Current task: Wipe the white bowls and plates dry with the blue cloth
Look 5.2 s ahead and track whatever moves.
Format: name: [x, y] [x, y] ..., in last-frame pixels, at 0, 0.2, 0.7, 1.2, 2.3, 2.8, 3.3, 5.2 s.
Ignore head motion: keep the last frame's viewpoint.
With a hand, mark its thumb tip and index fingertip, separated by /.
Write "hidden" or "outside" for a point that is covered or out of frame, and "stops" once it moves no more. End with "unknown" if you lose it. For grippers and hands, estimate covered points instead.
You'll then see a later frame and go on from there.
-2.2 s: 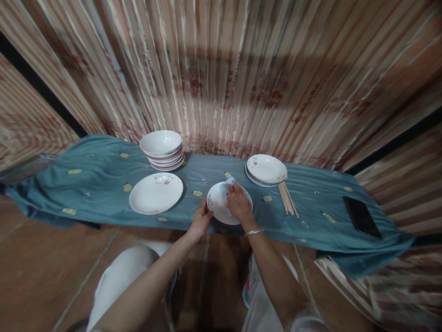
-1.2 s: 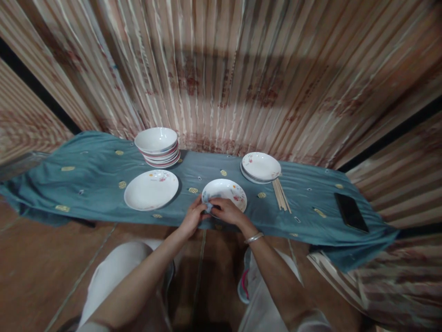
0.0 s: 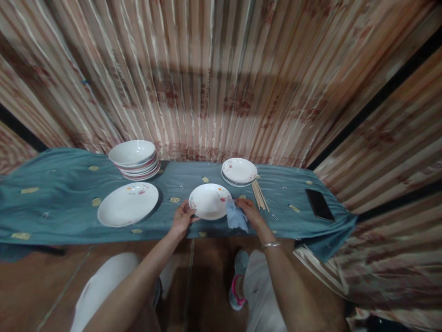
white floral plate: [210, 201] [213, 196] [222, 182] [239, 170] hidden [240, 171] stops
white floral plate: [128, 204] [128, 204] [128, 204] [128, 204] [128, 204] [128, 204] [128, 204] [165, 198]
blue cloth: [235, 216] [241, 219] [238, 215] [242, 201] hidden [206, 209] [166, 226] [193, 226]
left hand: [197, 209]/[192, 201] [200, 204]/[195, 199] [209, 193]/[201, 187] [225, 175]/[218, 171] unknown
right hand: [234, 202]/[238, 208] [234, 202]/[244, 213] [234, 197]/[230, 200] [245, 185]/[239, 184] unknown

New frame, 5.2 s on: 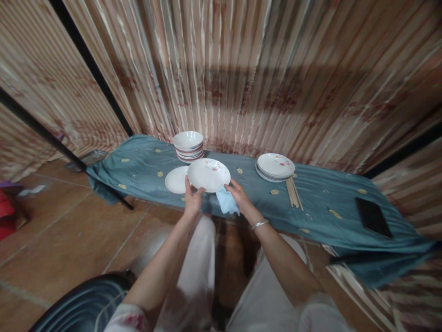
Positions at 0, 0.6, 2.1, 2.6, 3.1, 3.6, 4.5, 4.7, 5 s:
white floral plate: [209, 175] [230, 185] stops
blue cloth: [227, 202] [252, 204] [241, 185] [230, 174] [220, 179] [216, 188] [237, 196] [240, 189] [236, 179]
left hand: [204, 188]/[187, 176] [224, 193]/[212, 181] [227, 197]/[213, 185] [226, 195]/[213, 184] [226, 195]/[214, 184] [226, 195]/[218, 184] [228, 195]/[214, 182] stops
right hand: [223, 185]/[222, 178] [249, 189]/[248, 188] [244, 187]/[242, 184] [232, 178]/[228, 171] [222, 182]/[217, 174] [221, 191]/[214, 190] [242, 197]/[236, 196] [244, 190]/[239, 190] [240, 181]/[237, 180]

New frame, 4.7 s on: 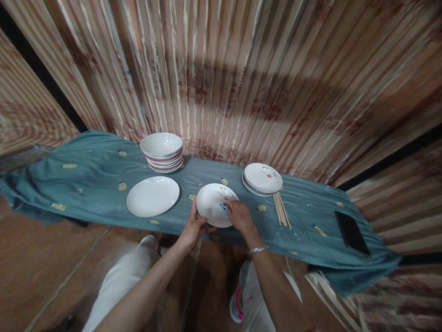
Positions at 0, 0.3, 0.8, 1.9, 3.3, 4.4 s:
blue cloth: [226, 206] [221, 194] [208, 197] [216, 222] [221, 189] [201, 200]
right hand: [230, 208]/[225, 207] [226, 197]/[222, 194] [209, 201]/[203, 195] [224, 222]/[216, 223] [222, 195]/[221, 185] [204, 204]/[198, 194]

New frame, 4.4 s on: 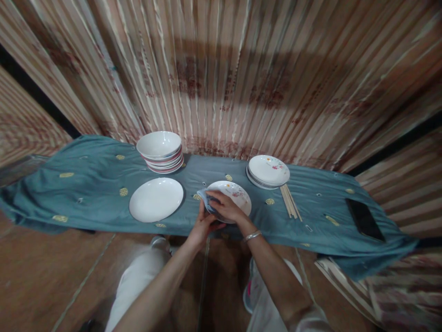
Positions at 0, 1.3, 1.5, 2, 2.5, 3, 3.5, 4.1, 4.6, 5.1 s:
blue cloth: [206, 199] [223, 220] [228, 221] [239, 215] [241, 198] [232, 190] [222, 193] [215, 212] [226, 220] [257, 212]
left hand: [218, 214]/[203, 197] [217, 209]/[205, 195] [217, 211]/[204, 195] [217, 211]/[204, 194] [217, 211]/[204, 194] [217, 211]/[204, 195] [218, 212]/[204, 195] [213, 203]/[205, 194] stops
right hand: [210, 203]/[203, 193] [225, 220]/[219, 221] [231, 221]/[223, 221] [242, 214]/[237, 215] [241, 201]/[236, 202] [230, 198]/[224, 191] [218, 201]/[212, 192] [217, 216]/[211, 214] [229, 227]/[223, 222] [249, 211]/[247, 208]

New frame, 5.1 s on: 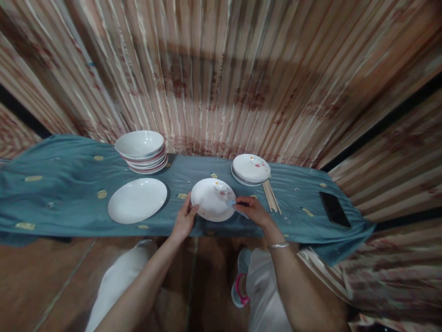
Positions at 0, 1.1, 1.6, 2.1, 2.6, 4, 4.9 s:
white floral plate: [213, 199] [211, 197] [205, 197] [204, 195] [202, 195] [203, 203] [200, 204]
blue cloth: [239, 208] [252, 188] [204, 184] [194, 182] [213, 184] [183, 201] [202, 187]
left hand: [198, 204]/[193, 192] [207, 211]/[205, 208] [196, 198]/[199, 190] [194, 195]/[195, 187] [188, 196]/[191, 192] [184, 209]/[192, 203] [183, 209]/[189, 203]
right hand: [232, 207]/[230, 205] [258, 182]/[256, 182] [205, 190]/[202, 179] [198, 184]/[196, 171] [218, 184]/[217, 177] [184, 205]/[182, 194] [204, 185]/[202, 184]

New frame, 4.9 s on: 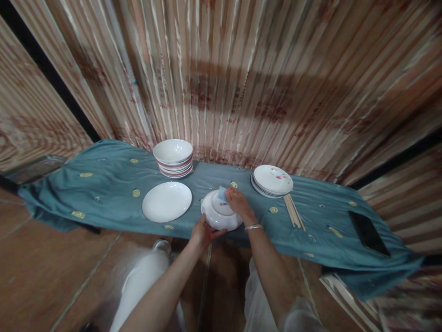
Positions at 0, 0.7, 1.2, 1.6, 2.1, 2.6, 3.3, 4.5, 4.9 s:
blue cloth: [222, 194] [232, 206] [220, 218] [208, 212] [200, 205] [208, 194] [232, 194] [231, 226] [220, 223]
right hand: [225, 191]/[223, 190] [237, 209]/[239, 199] [222, 225]/[227, 209] [211, 221]/[209, 205] [201, 206]/[201, 199] [210, 193]/[211, 195] [234, 192]/[232, 195] [230, 233]/[243, 219] [220, 230]/[228, 214]

